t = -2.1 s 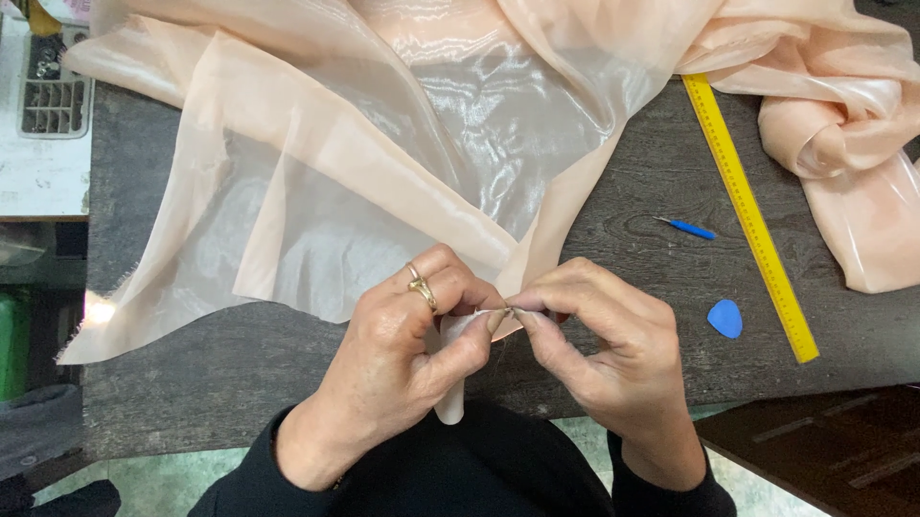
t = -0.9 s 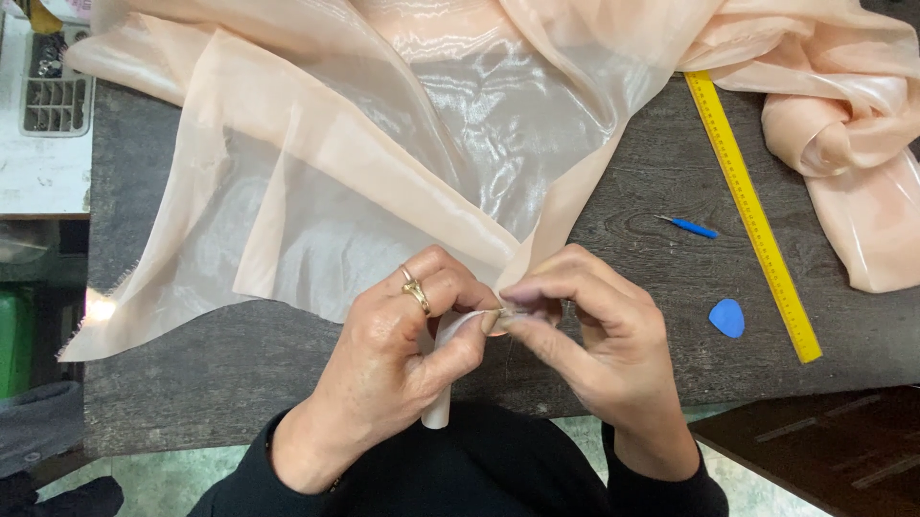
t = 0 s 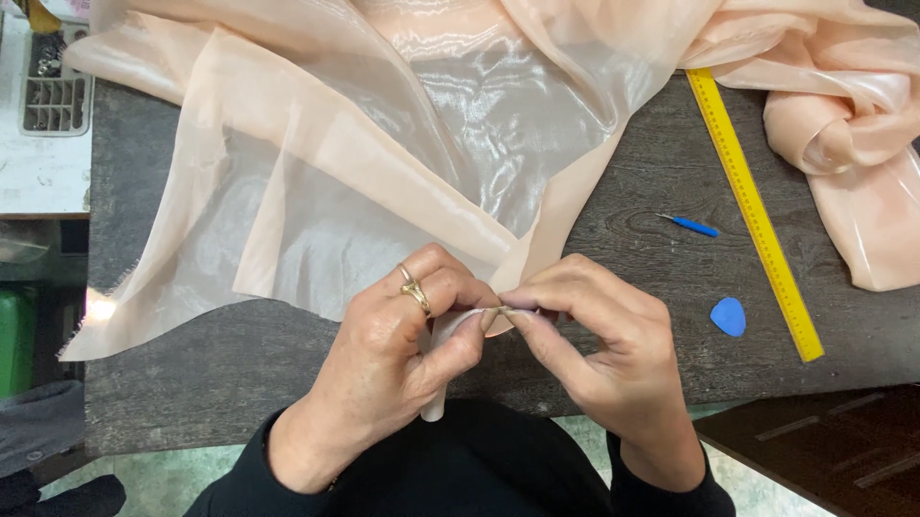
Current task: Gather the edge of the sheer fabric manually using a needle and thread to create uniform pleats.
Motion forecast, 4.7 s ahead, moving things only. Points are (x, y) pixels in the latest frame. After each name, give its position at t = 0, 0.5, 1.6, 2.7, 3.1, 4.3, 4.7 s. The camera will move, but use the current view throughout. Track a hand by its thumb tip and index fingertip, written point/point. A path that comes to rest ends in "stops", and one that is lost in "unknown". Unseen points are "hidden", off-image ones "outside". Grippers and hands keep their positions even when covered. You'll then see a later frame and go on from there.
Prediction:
left hand: (480, 316)/(492, 317) (483, 319)/(490, 321) (505, 317)/(502, 313) (496, 322)/(501, 315) (495, 316)/(491, 314) (492, 309)/(491, 312) (500, 307)/(495, 301)
right hand: (511, 310)/(506, 301) (513, 307)/(512, 311) (519, 306)/(516, 307) (519, 309)/(522, 318) (516, 309)/(524, 317) (527, 298)/(536, 311) (517, 303)/(513, 314)

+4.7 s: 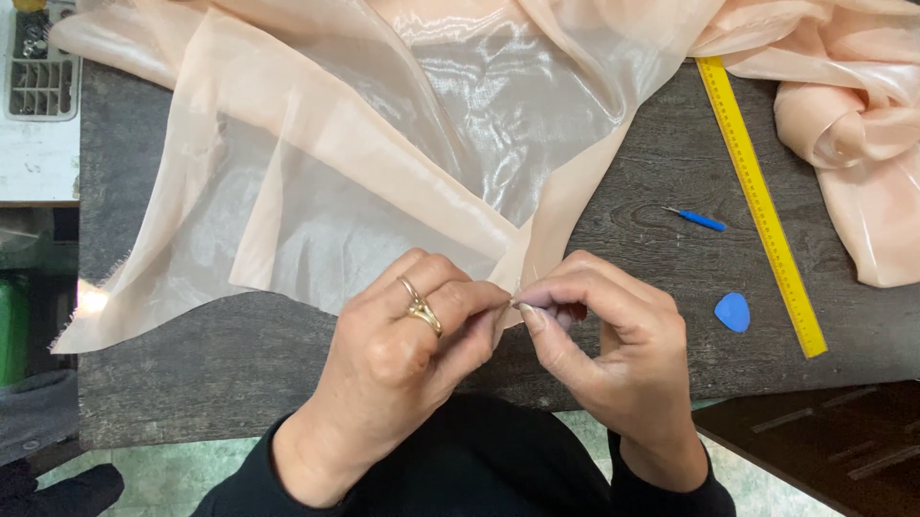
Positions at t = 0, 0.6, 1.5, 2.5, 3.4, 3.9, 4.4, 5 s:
left hand: (509, 306)/(503, 299) (502, 302)/(507, 297) (503, 300)/(498, 313) (489, 299)/(490, 306) (485, 315)/(483, 323) (492, 299)/(490, 307) (504, 301)/(506, 305) (514, 314)/(506, 308)
right hand: (525, 301)/(520, 313) (520, 304)/(519, 312) (538, 309)/(532, 316) (514, 300)/(512, 294) (534, 294)/(533, 305) (547, 296)/(548, 293) (543, 296)/(525, 312) (535, 295)/(540, 311)

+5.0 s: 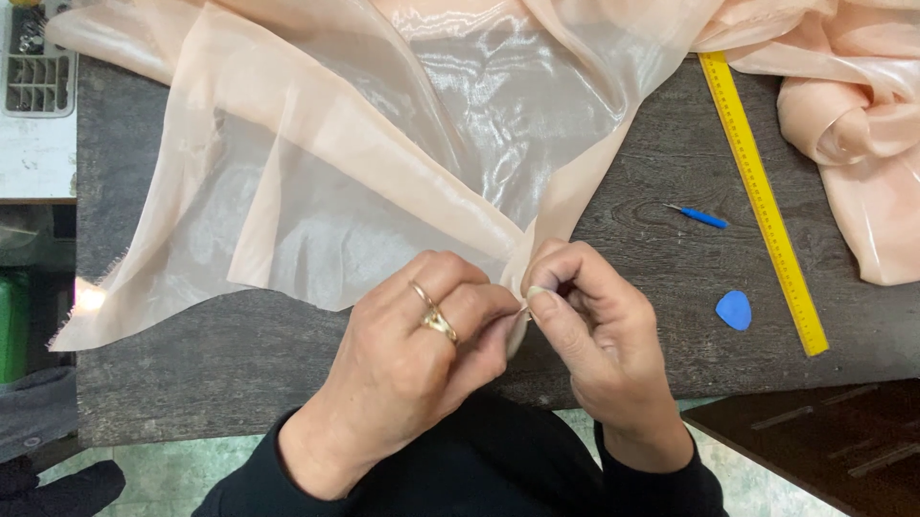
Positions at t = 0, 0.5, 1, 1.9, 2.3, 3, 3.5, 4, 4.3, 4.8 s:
left hand: (515, 312)/(507, 306) (525, 339)/(521, 322) (527, 330)/(502, 325) (532, 330)/(519, 299) (521, 319)/(517, 311) (509, 316)/(510, 307) (507, 316)/(506, 315) (507, 315)/(505, 303) (500, 317)/(499, 316) (494, 317)/(490, 323)
right hand: (536, 293)/(541, 309) (572, 279)/(567, 300) (572, 281)/(569, 303) (570, 288)/(567, 303) (569, 284)/(563, 301) (546, 288)/(541, 306) (532, 290)/(531, 307) (530, 291)/(531, 310) (536, 293)/(534, 309) (546, 285)/(541, 308)

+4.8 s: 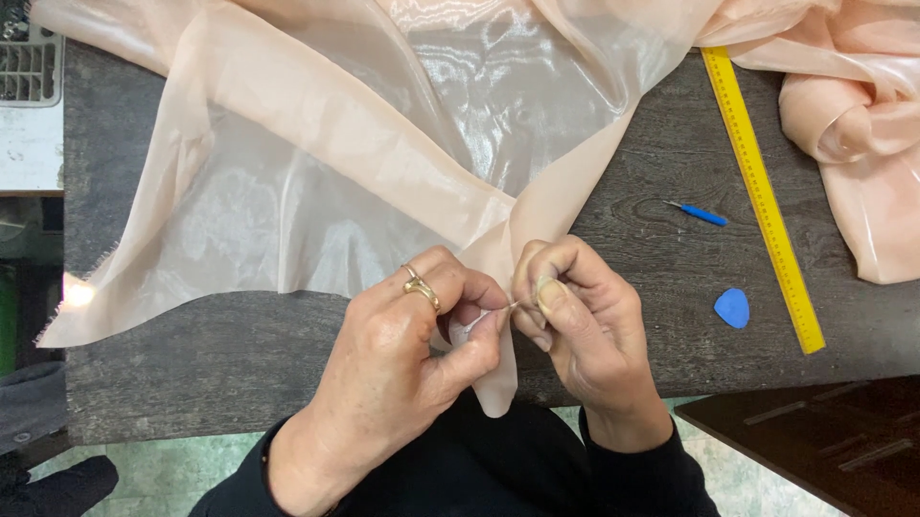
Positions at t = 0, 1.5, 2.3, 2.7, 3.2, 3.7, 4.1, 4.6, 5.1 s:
left hand: (495, 316)/(490, 322) (487, 325)/(489, 321) (489, 298)/(494, 294) (484, 318)/(500, 310) (527, 337)/(532, 305) (506, 322)/(497, 326) (518, 328)/(520, 325) stops
right hand: (548, 285)/(543, 308) (547, 289)/(557, 308) (609, 289)/(605, 304) (610, 303)/(608, 315) (589, 310)/(597, 325) (588, 304)/(590, 316) (566, 308)/(572, 319) (561, 305)/(565, 316) (560, 302)/(562, 313)

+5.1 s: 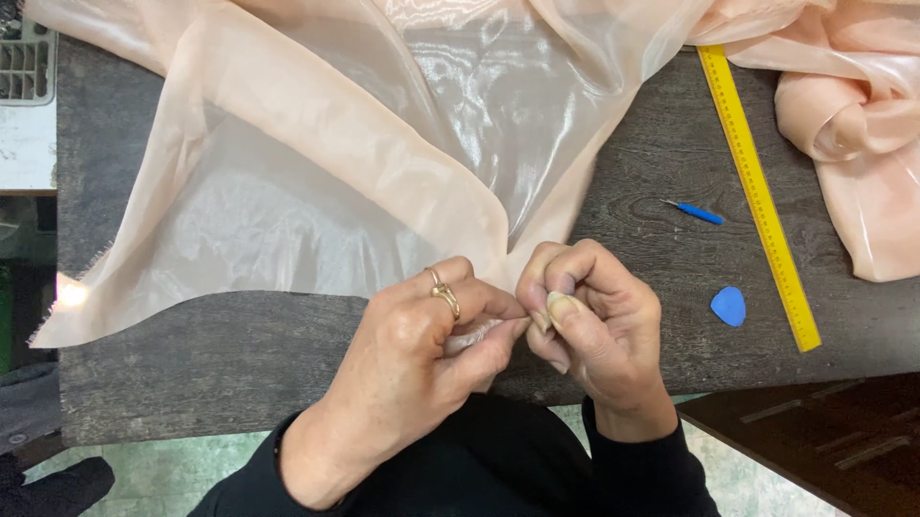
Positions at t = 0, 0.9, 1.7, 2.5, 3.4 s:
left hand: (521, 327)/(518, 323) (496, 322)/(498, 327) (501, 318)/(504, 297) (494, 310)/(479, 317) (511, 315)/(512, 320)
right hand: (556, 298)/(559, 309) (528, 314)/(541, 322) (589, 282)/(590, 294) (581, 280)/(581, 295) (559, 284)/(562, 301)

